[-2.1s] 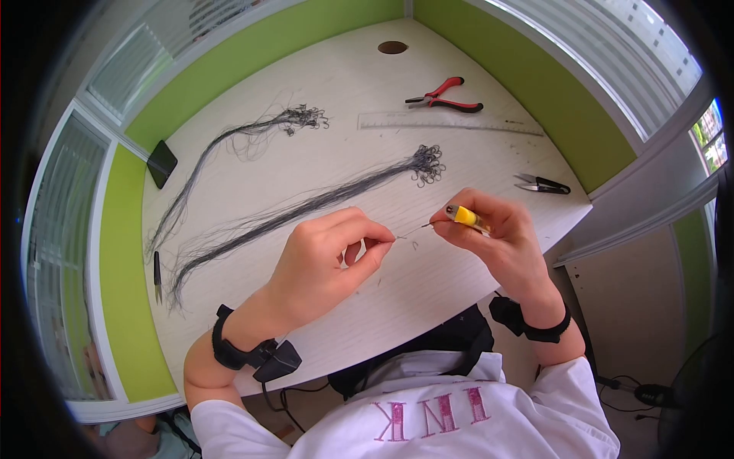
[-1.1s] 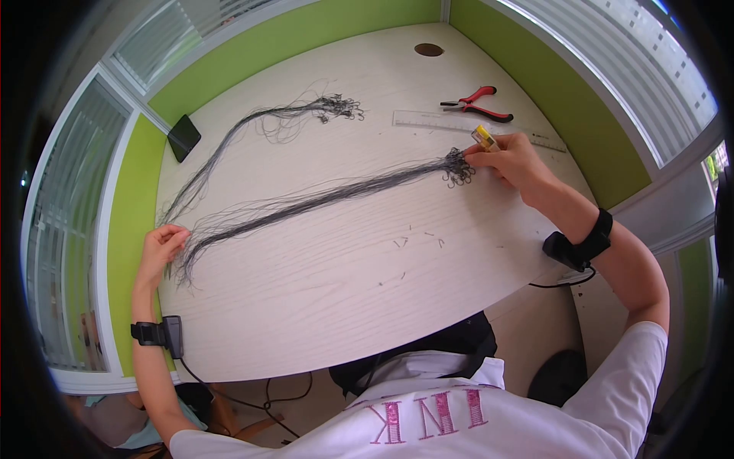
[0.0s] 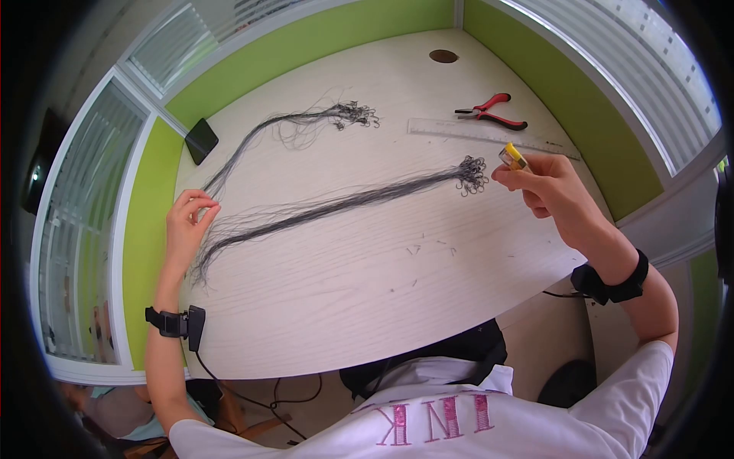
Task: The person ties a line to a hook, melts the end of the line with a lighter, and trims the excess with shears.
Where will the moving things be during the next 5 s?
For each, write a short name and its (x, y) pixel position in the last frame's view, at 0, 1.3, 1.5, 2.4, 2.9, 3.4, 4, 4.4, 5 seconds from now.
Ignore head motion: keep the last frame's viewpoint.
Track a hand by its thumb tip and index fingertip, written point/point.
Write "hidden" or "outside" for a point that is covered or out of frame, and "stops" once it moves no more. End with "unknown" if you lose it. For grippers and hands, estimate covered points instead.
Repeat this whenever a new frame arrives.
yellow lighter: (515, 160) (527, 248) (527, 250) (527, 261) (529, 247) (499, 210) (611, 197) (516, 247) (499, 225)
fishing hook with line: hidden hidden hidden (353, 124) (382, 126) (450, 210) (580, 210) (466, 259) (456, 237)
left hand: (218, 210)/(214, 203) (347, 138)/(345, 136) (347, 137)/(343, 135) (347, 123)/(344, 122) (373, 132)/(371, 132) (434, 216)/(437, 210) (229, 358)/(252, 347) (445, 239)/(450, 242) (447, 246)/(448, 243)
right hand: (500, 175)/(508, 191) (507, 266)/(504, 271) (506, 268)/(503, 272) (508, 278)/(504, 281) (504, 265)/(500, 267) (464, 215)/(463, 198) (579, 212)/(576, 211) (482, 262)/(479, 249) (472, 243)/(468, 230)

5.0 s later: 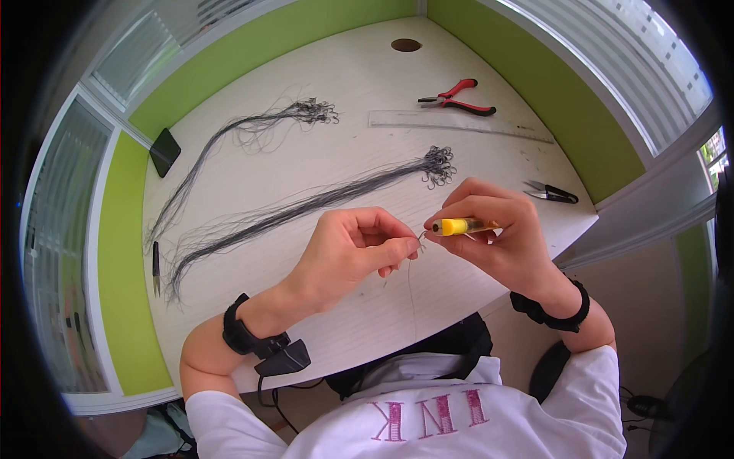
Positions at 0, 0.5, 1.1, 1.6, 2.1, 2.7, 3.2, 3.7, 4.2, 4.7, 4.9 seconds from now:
yellow lighter: (463, 226) (474, 227) (492, 245) stops
black thread shears: (552, 193) (552, 193) (547, 192) (493, 242) (448, 246) (429, 247) (417, 256) (423, 255) (427, 253) stops
fishing hook with line: (422, 235) (407, 216) (408, 212) (412, 218) (416, 229) (412, 234) (405, 240) (407, 239) (409, 237) stops
left hand: (412, 246)/(413, 242) (399, 228)/(402, 224) (398, 229)/(398, 222) (399, 234)/(403, 231) (402, 245)/(406, 246) (403, 252)/(397, 254) (396, 259)/(388, 259) (402, 255)/(397, 250) (404, 255)/(402, 249) (404, 253)/(405, 246) (404, 251)/(406, 243)
right hand: (440, 241)/(434, 227) (465, 241)/(468, 221) (550, 203)/(551, 180) (480, 250)/(487, 227) (429, 252)/(441, 232) (432, 245)/(421, 249) (432, 247)/(408, 268) (436, 245)/(413, 271) (439, 246)/(418, 268) (439, 245)/(416, 265) unknown

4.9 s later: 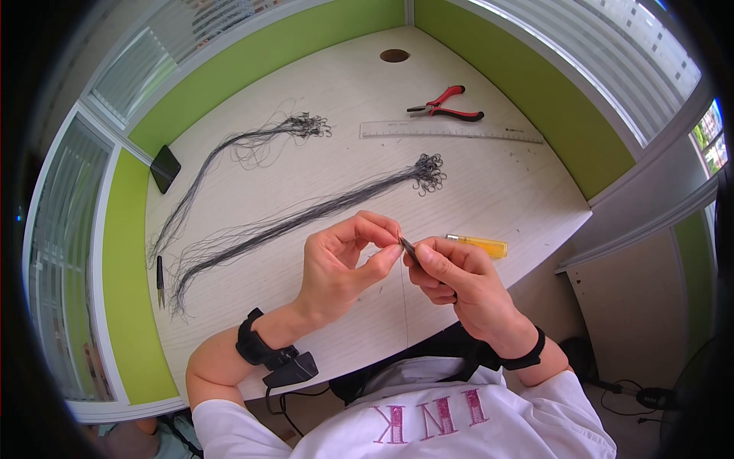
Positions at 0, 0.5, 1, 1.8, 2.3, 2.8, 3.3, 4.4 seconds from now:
black thread shears: (412, 252) (411, 248) (409, 247) (430, 236) (440, 261) (429, 246) (416, 256) (412, 254)

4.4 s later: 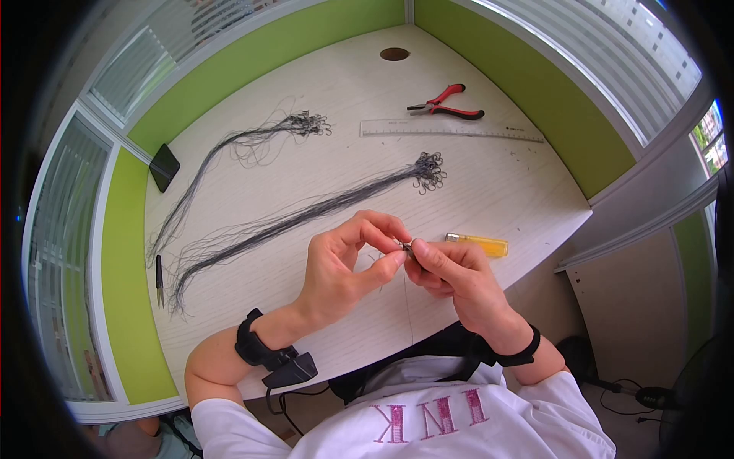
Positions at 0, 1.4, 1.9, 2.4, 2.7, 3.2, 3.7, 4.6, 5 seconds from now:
black thread shears: (413, 252) (419, 260) (418, 261) (419, 262) (419, 263) (419, 264) (418, 264) (532, 189) (539, 186)
right hand: (421, 239)/(415, 284) (422, 239)/(417, 285) (421, 238)/(414, 285) (422, 239)/(417, 285) (423, 240)/(421, 287) (424, 239)/(425, 288) (424, 239)/(424, 287) (519, 192)/(525, 175) (418, 252)/(417, 240)

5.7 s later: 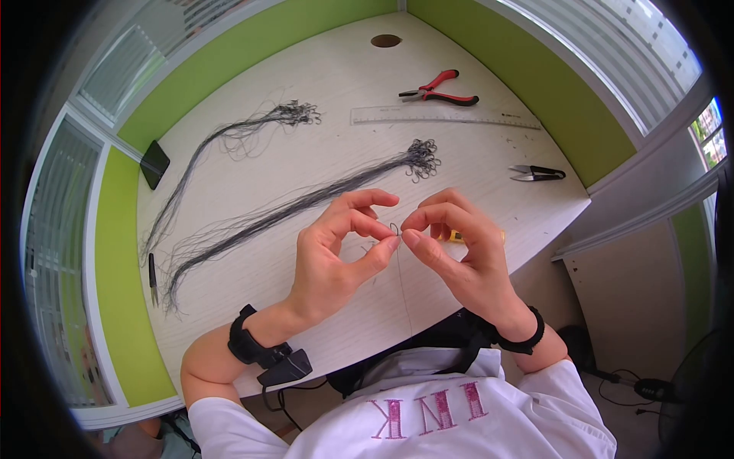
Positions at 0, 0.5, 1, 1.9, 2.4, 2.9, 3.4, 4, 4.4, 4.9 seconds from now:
yellow lighter: (470, 236) (469, 229) (436, 235) (434, 228) (436, 234) (433, 238) (420, 240) (439, 230) (429, 217) (420, 238)
fishing hook with line: (395, 229) (383, 211) (390, 227) stops
left hand: (392, 247)/(390, 242) (382, 232)/(380, 228) (389, 245)/(385, 241) (387, 247)/(385, 243) (386, 246)/(387, 243) (379, 244)/(380, 241) (388, 248)/(385, 243) (385, 246)/(388, 243) (384, 244)/(384, 238) (383, 245)/(381, 236)
right hand: (414, 239)/(418, 234) (468, 235)/(474, 214) (448, 195)/(435, 251) (442, 201)/(420, 247) (402, 239)/(403, 226) (440, 207)/(427, 251) (426, 206)/(424, 256) (404, 235)/(404, 227) (404, 228)/(403, 233) (426, 211)/(425, 258)

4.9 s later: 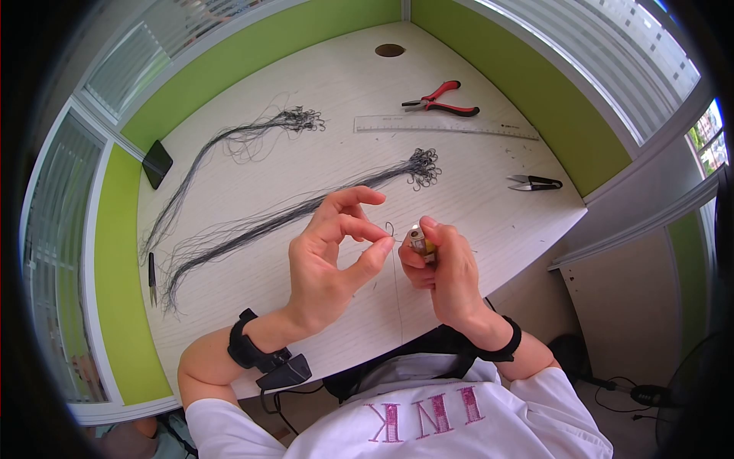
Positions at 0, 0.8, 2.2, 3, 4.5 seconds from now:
yellow lighter: (422, 243) (433, 236) (447, 258) (421, 257) (450, 234)
fishing hook with line: (390, 229) (389, 230) (396, 234) (393, 235) (409, 243)
left hand: (387, 249)/(385, 240) (387, 249)/(387, 243) (390, 252)/(393, 245) (390, 253)/(392, 247) (392, 256)/(400, 254)
right hand: (428, 218)/(426, 263) (400, 240)/(401, 233) (416, 248)/(423, 230) (408, 256)/(418, 232) (426, 244)/(418, 231)

